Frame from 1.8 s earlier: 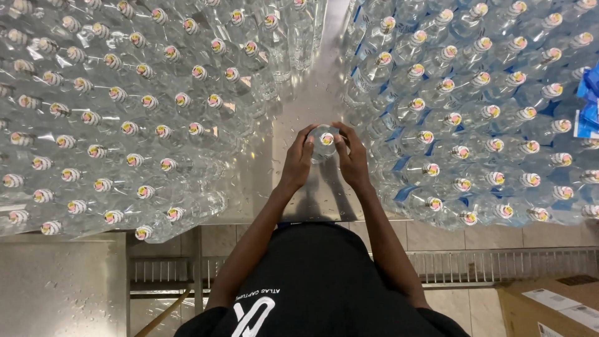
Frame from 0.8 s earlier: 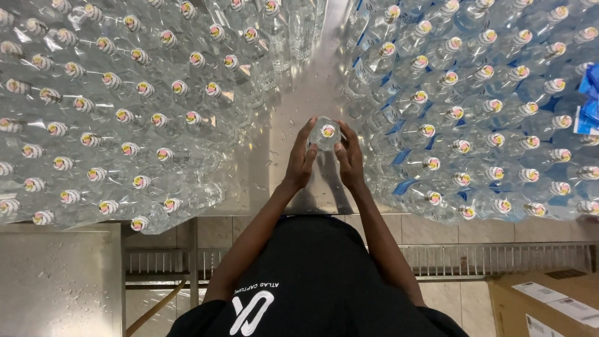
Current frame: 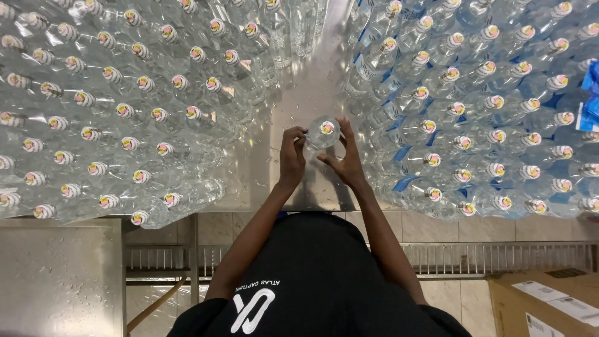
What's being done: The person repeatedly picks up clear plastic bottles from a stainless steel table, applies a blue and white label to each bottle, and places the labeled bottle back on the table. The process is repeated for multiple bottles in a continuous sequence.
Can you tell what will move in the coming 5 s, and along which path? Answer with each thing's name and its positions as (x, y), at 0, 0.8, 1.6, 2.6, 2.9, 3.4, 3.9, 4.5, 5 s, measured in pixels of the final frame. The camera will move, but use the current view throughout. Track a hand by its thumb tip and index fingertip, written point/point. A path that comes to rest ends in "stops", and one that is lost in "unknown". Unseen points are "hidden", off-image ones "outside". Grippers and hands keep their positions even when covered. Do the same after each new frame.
clear plastic bottle: (324, 133) (378, 94) stops
clear plastic bottle: (187, 196) (187, 196) (187, 196) (187, 196) (187, 196) (184, 201) (260, 167) (303, 143) (303, 143)
blue and white label sleeve: hidden hidden outside (358, 149) (284, 164) (209, 232) (244, 197) (304, 200) (301, 196)
left hand: (299, 136)/(304, 137) (355, 90)/(355, 91) (302, 146)/(296, 135) (314, 140)/(333, 143) (268, 151)/(282, 155) (213, 225)/(213, 224) (252, 202)/(239, 188) (303, 198)/(307, 170) (297, 194)/(300, 159)
right hand: (316, 154)/(345, 117) (396, 175)/(401, 158) outside (310, 151)/(315, 159) (289, 130)/(296, 144) (202, 211)/(190, 180) (255, 182)/(266, 154) (298, 181)/(293, 176) (300, 186)/(296, 170)

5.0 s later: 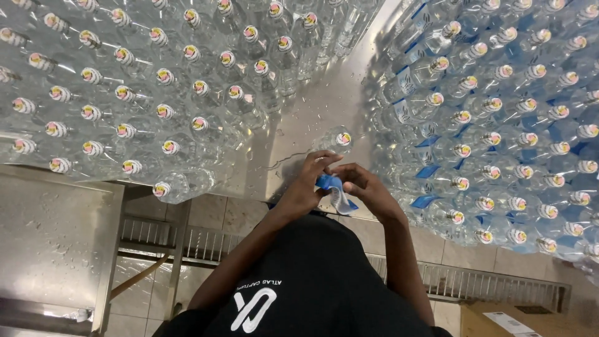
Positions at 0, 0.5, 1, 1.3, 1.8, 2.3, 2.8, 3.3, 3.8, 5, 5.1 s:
blue and white label sleeve: (336, 193) (326, 201) (348, 202) (357, 192) (345, 158) (338, 141) (344, 137) (338, 147) stops
left hand: (329, 190)/(342, 156) (327, 189)/(342, 152) (338, 188)/(355, 159) (339, 198)/(353, 167) (325, 139)/(337, 124) (336, 133)/(334, 126) (333, 128)/(338, 122) (326, 129)/(335, 124) (322, 131)/(333, 123) (326, 127)/(329, 126) (329, 126)/(332, 126)
right hand: (340, 184)/(333, 167) (338, 201)/(329, 172) (359, 190)/(356, 190) (359, 181)/(359, 180) (360, 138)/(355, 135) (356, 118)/(352, 120) (355, 147)/(360, 131) (352, 152)/(355, 133) (338, 161)/(358, 137) (318, 161)/(352, 142) (322, 156)/(351, 138)

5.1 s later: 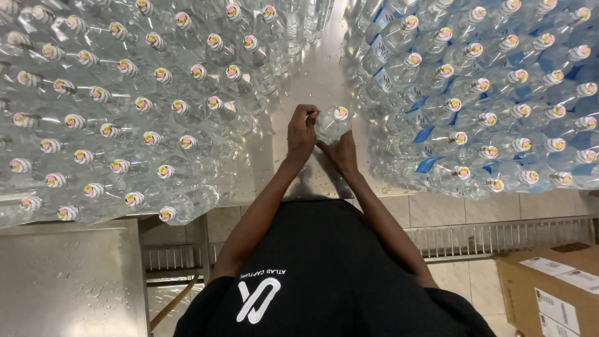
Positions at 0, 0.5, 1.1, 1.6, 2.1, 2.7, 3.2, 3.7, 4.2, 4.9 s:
clear plastic bottle: (333, 124) (352, 112) (371, 129) (406, 109) stops
clear plastic bottle: (186, 206) (186, 206) (186, 206) (186, 206) (186, 206) (186, 206) (186, 206) (186, 206) (182, 213) (314, 146)
blue and white label sleeve: (330, 131) (350, 115) (368, 135) (396, 113) stops
blue and white label sleeve: hidden hidden hidden hidden hidden (583, 91) (372, 143) (271, 187) (228, 250) (286, 184)
blue and white label sleeve: hidden hidden hidden hidden hidden (598, 72) (576, 102) stops
left hand: (314, 111)/(318, 111) (333, 100)/(334, 102) (351, 115)/(352, 118) (371, 112)/(374, 110) (387, 121)/(378, 103) (412, 117)/(410, 105) (349, 123)/(362, 134) (257, 176)/(263, 187) (226, 251)/(222, 249) (286, 186)/(282, 182)
right hand: (316, 143)/(340, 119) (341, 138)/(361, 118) (356, 145)/(379, 128) (377, 151)/(390, 141) outside outside (382, 128)/(390, 132) (270, 161)/(291, 168) (190, 228)/(188, 190) (305, 162)/(335, 141)

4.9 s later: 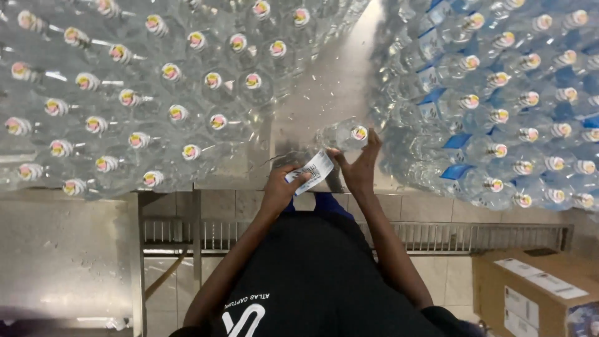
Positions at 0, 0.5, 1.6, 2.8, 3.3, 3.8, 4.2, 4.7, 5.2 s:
clear plastic bottle: (346, 136) (378, 127) (378, 127) (378, 127) (378, 127) (380, 126) (378, 127) (376, 126) (372, 126)
blue and white label sleeve: (312, 172) (357, 182) (367, 173) (410, 138) (391, 126) (385, 128) (380, 131) (377, 131) (371, 131)
left hand: (313, 175)/(306, 169) (362, 155)/(363, 178) (380, 189)/(370, 165) (396, 118)/(402, 113) (398, 106)/(396, 101) (382, 112)/(381, 101) (372, 113)/(384, 104) (362, 114)/(377, 102) (352, 125)/(357, 116)
right hand: (334, 151)/(367, 133) (360, 175)/(363, 189) (377, 179)/(380, 174) (412, 149)/(417, 144) (405, 139)/(413, 134) (404, 129)/(400, 112) (396, 133)/(397, 115) (392, 139)/(395, 115) (387, 143)/(394, 120)

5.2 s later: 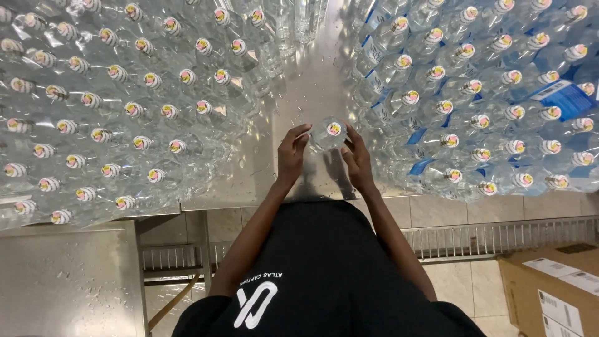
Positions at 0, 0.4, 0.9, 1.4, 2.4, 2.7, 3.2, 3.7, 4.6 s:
clear plastic bottle: (329, 133) (329, 134) (375, 144) (394, 138) stops
blue and white label sleeve: (328, 138) (324, 141) (368, 147) hidden hidden (381, 144) stops
blue and white label sleeve: (564, 98) (564, 98) (564, 98) (564, 98) (357, 149) (307, 172) (259, 163) (244, 196) (247, 191)
left hand: (306, 134)/(310, 125) (306, 133)/(311, 130) (352, 139)/(354, 140) (374, 136)/(375, 134) (348, 135)/(359, 128) (287, 136)/(304, 155) (252, 162)/(254, 162) (243, 195)/(238, 187) (241, 187)/(244, 180)
right hand: (343, 147)/(347, 124) (311, 155)/(341, 124) (354, 164)/(375, 155) outside (387, 145)/(393, 125) (306, 157)/(317, 169) (264, 137)/(275, 151) outside (327, 15)/outside

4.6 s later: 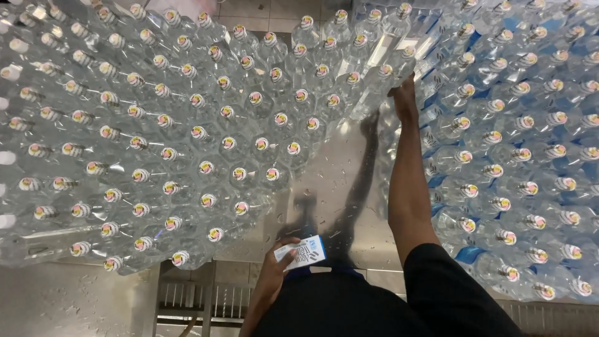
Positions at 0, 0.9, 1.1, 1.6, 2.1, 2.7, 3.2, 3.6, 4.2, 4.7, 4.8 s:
clear plastic bottle: (402, 67) (386, 152) stops
blue and white label sleeve: (301, 253) (340, 231) (355, 229) (361, 220) (340, 234) (354, 220) (355, 225) (389, 221) (406, 136) (400, 147) (397, 151)
left hand: (298, 250)/(300, 242) (340, 219)/(333, 195) (341, 217)/(339, 201) (363, 228)/(356, 223) (338, 197)/(348, 226) (359, 220)/(351, 211) (365, 220)/(358, 209) (387, 195)/(380, 200) (418, 138)/(407, 132) (408, 129)/(406, 133) (406, 133)/(402, 137)
right hand: (389, 94)/(406, 61) (342, 229)/(342, 207) (352, 225)/(354, 210) (383, 196)/(379, 210) (334, 237)/(348, 240) (366, 219)/(371, 200) (367, 231)/(370, 220) (410, 222)/(412, 222) (412, 175)/(423, 173) (398, 172)/(404, 166) (397, 175)/(402, 169)

